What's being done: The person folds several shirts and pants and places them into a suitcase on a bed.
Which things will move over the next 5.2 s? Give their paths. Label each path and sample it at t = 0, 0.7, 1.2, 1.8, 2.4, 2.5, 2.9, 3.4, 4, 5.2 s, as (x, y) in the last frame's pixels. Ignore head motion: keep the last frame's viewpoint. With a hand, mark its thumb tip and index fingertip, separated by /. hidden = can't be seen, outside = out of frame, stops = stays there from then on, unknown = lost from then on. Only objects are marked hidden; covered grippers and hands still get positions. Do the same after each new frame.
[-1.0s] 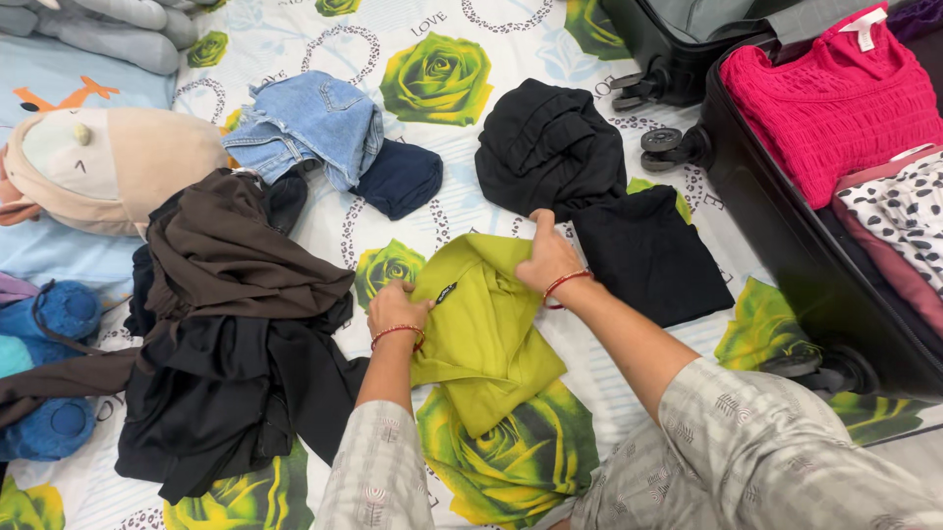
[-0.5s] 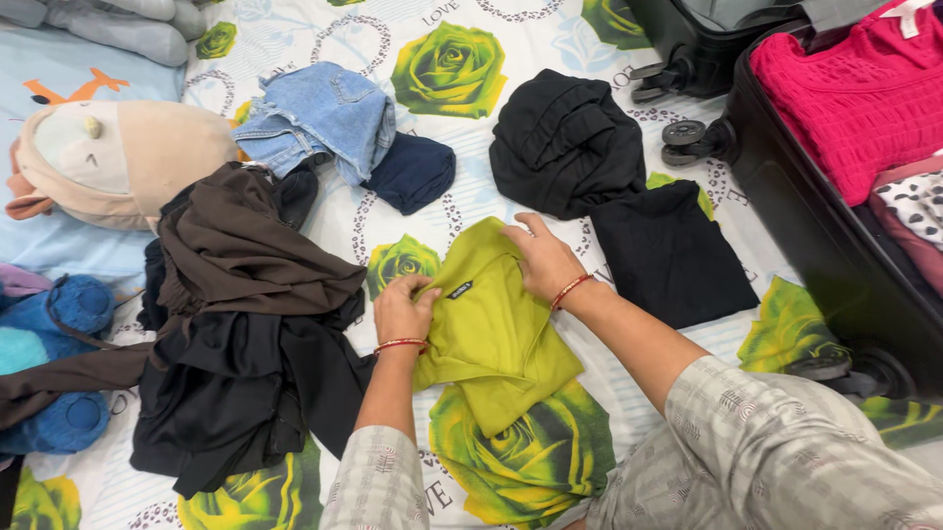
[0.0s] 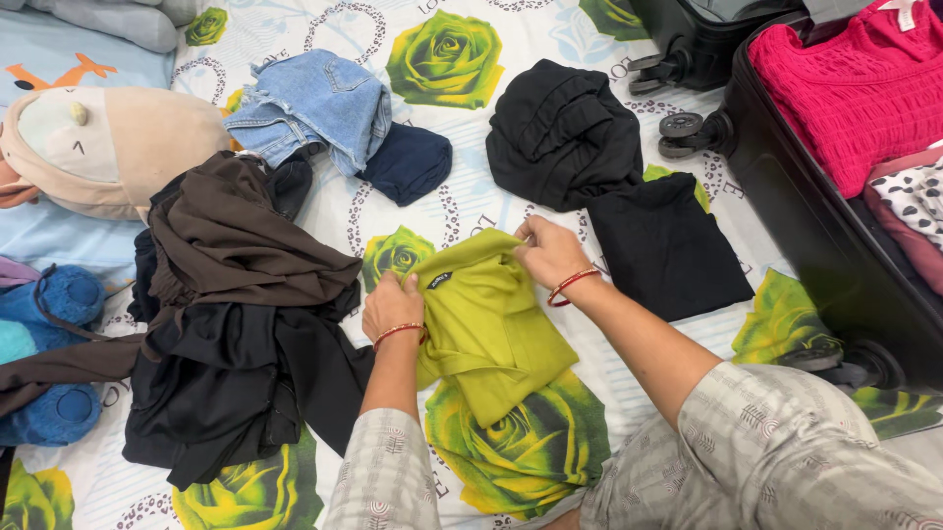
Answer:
lime green collared shirt: (486, 319) (478, 317) (478, 319) (475, 321) (483, 324) (476, 326) (485, 333) (483, 328) (469, 327) (474, 340)
left hand: (414, 277)/(398, 284) (398, 336)/(384, 333) (445, 333)/(433, 296) (471, 314)/(450, 304) (491, 332)/(475, 289) (491, 332)/(479, 292) (498, 321)/(489, 285) (505, 321)/(497, 282) (529, 346)/(514, 299) (454, 330)/(450, 313)
right hand: (516, 253)/(515, 241) (501, 275)/(509, 240) (508, 292)/(490, 278) (488, 303)/(478, 273) (498, 324)/(476, 294) (509, 320)/(490, 294) (504, 458)/(494, 400) (505, 367)/(518, 316) (434, 341)/(418, 298) (539, 374)/(570, 352)

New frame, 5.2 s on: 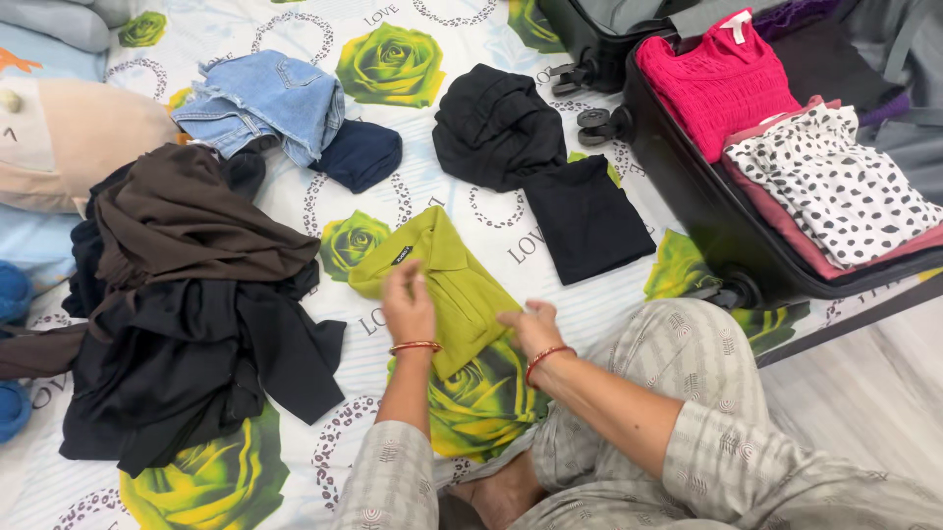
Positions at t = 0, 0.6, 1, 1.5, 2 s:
lime green collared shirt: (438, 289) (453, 284) (532, 206) (602, 189) (608, 195)
left hand: (419, 278)/(416, 263) (417, 268)/(408, 259) (496, 181)/(494, 158) (571, 171)/(560, 172) (586, 188)/(548, 194)
right hand: (496, 315)/(522, 302) (491, 313)/(503, 289) (576, 240)/(594, 190) (648, 217)/(650, 217) (648, 221)/(667, 218)

